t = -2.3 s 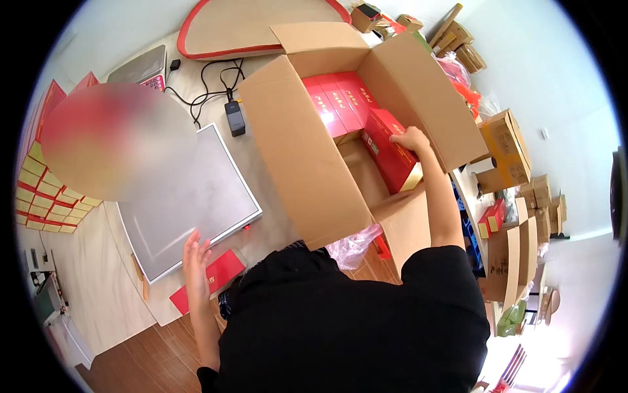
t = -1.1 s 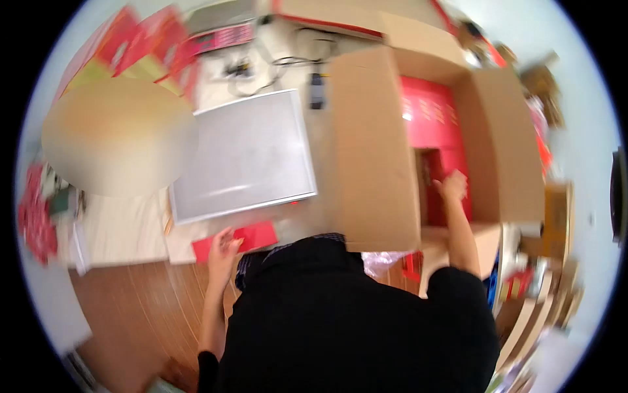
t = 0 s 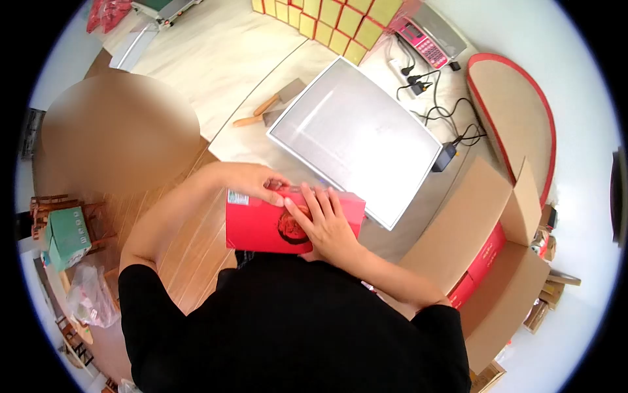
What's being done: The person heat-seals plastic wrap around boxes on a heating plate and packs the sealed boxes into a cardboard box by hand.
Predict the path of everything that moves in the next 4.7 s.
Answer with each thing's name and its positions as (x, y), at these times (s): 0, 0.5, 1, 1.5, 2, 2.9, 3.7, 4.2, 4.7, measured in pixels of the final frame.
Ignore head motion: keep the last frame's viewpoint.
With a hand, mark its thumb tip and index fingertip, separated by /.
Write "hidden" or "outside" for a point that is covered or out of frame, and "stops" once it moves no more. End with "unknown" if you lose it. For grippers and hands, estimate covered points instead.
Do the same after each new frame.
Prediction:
red gift box: (292, 222) (348, 155) (365, 93) (365, 166) (386, 230) (403, 227) (411, 237) (393, 228) (382, 196)
left hand: (280, 207)/(287, 186) (273, 124)/(275, 119) (259, 174)/(264, 170) (258, 196)/(265, 191) (317, 194)/(327, 184) (384, 203)/(373, 174) (382, 213)/(397, 208) (355, 198)/(354, 170) (360, 172)/(361, 151)
right hand: (304, 257)/(290, 197) (354, 193)/(354, 148) (366, 119)/(370, 80) (366, 195)/(373, 155) (421, 252)/(394, 221) (417, 230)/(406, 210) (440, 236)/(427, 213) (372, 233)/(411, 204) (357, 196)/(389, 167)

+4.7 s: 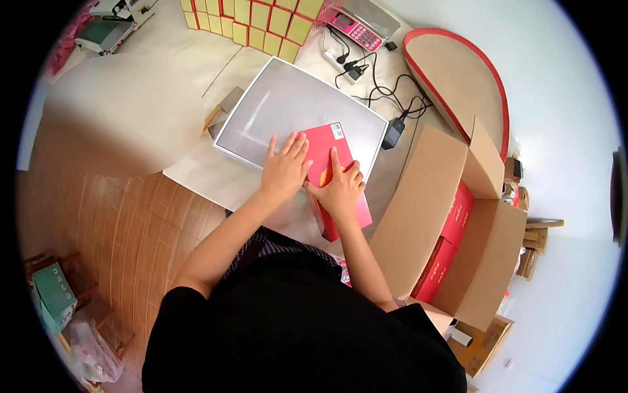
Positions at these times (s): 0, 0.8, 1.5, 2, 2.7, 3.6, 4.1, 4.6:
red gift box: (334, 179) (314, 186) (298, 144) (307, 153) (308, 90) (357, 192) (414, 237) (438, 289)
left hand: (308, 161)/(305, 141) (300, 174)/(285, 157) (276, 136)/(265, 131) (289, 206)/(266, 181) (232, 209)/(235, 204) (286, 175)/(292, 165) (420, 220)/(407, 197) (446, 275)/(445, 251)
right hand: (311, 186)/(336, 151) (343, 165)/(322, 165) (362, 180)/(380, 155) (309, 186)/(316, 132) (310, 110)/(308, 71) (390, 190)/(363, 177) (425, 246)/(412, 227) (449, 307)/(447, 288)

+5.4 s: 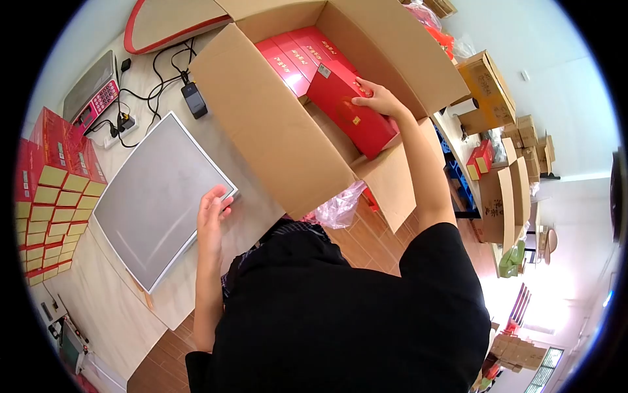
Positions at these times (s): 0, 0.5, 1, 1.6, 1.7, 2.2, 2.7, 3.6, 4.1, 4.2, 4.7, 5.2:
red gift box: (351, 110) (345, 111) (345, 125) hidden hidden hidden hidden hidden hidden hidden (336, 115) (336, 115)
pair of red gift boxes: hidden hidden hidden hidden hidden hidden hidden (84, 230) (140, 225) stops
left hand: (216, 197)/(223, 188) (201, 213)/(206, 203) (161, 252)/(164, 242) unknown
right hand: (354, 102)/(359, 78) (344, 122)/(354, 94) (330, 99)/(343, 86) (42, 178)/(41, 159) (30, 188)/(31, 170) unknown

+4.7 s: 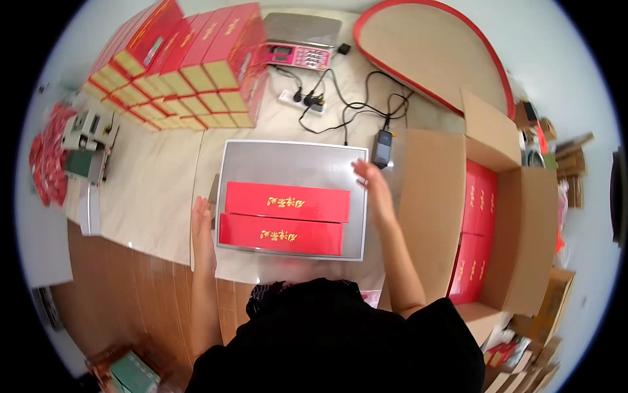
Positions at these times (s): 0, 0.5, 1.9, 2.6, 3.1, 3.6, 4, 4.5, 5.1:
pair of red gift boxes: (285, 218) (284, 221) (236, 205) (299, 207) (278, 205) (254, 214) (267, 208) (275, 207) (270, 217)
left hand: (200, 209)/(195, 199) (230, 198)/(240, 194) (182, 187)/(195, 184) (244, 184)/(258, 177) (220, 188)/(234, 186) (211, 259)/(221, 249) (234, 249)/(240, 237) (259, 237)/(237, 207) (211, 222)/(219, 193)
right hand: (371, 169)/(359, 160) (338, 203)/(343, 185) (295, 187)/(294, 176) (353, 197)/(358, 192) (329, 189)/(345, 176) (329, 180)/(333, 167) (247, 164)/(253, 163) (275, 176)/(290, 147) (322, 213)/(327, 190)

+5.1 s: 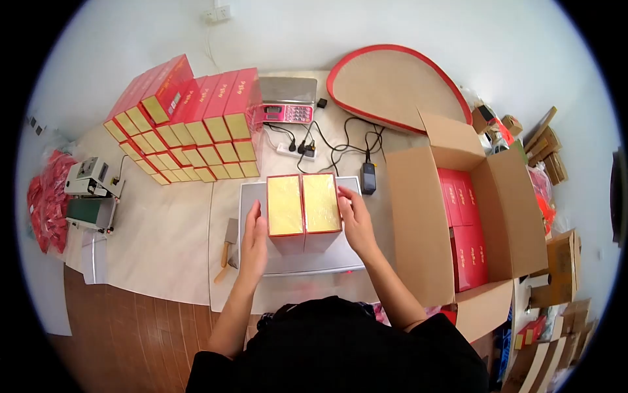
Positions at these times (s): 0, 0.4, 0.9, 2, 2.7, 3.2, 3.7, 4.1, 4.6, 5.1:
pair of red gift boxes: (303, 209) (303, 214) (303, 214) (299, 210) (301, 211) (302, 210) (293, 219) (284, 228) (290, 226) (323, 223)
left hand: (259, 217)/(260, 201) (294, 183)/(288, 162) unknown
right hand: (340, 199)/(340, 188) (303, 183)/(306, 169) (304, 181)/(307, 174) (343, 207)/(336, 204) (346, 214)/(339, 213) (339, 206)/(333, 209) (305, 195)/(296, 194) (291, 198)/(283, 205) (351, 172)/(336, 171) (374, 195)/(364, 191)

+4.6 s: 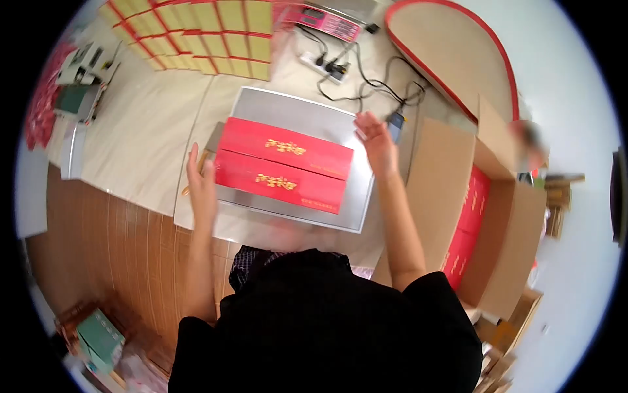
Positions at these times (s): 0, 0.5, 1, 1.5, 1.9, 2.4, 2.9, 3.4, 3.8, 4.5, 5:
pair of red gift boxes: (283, 165) (325, 178) (292, 164) (221, 157) (290, 163) (299, 157) (261, 148) (267, 155) (309, 124) stops
left hand: (209, 159)/(191, 143) (261, 151)/(270, 156) (231, 145)/(245, 156) (157, 147)/(181, 150) (224, 134)/(239, 139) (243, 122)/(253, 130) (178, 168)/(184, 155) (233, 165)/(223, 152) (273, 159)/(253, 118) (202, 172)/(225, 141) (199, 184)/(223, 157)
right hand: (384, 123)/(365, 113) (402, 169)/(390, 154) (368, 146)/(362, 136) (282, 132)/(283, 124) (360, 153)/(355, 144) (363, 161)/(365, 153) (311, 99)/(313, 92) (244, 109)/(253, 114) (377, 141)/(361, 109) (393, 181)/(375, 158) (384, 190)/(365, 170)

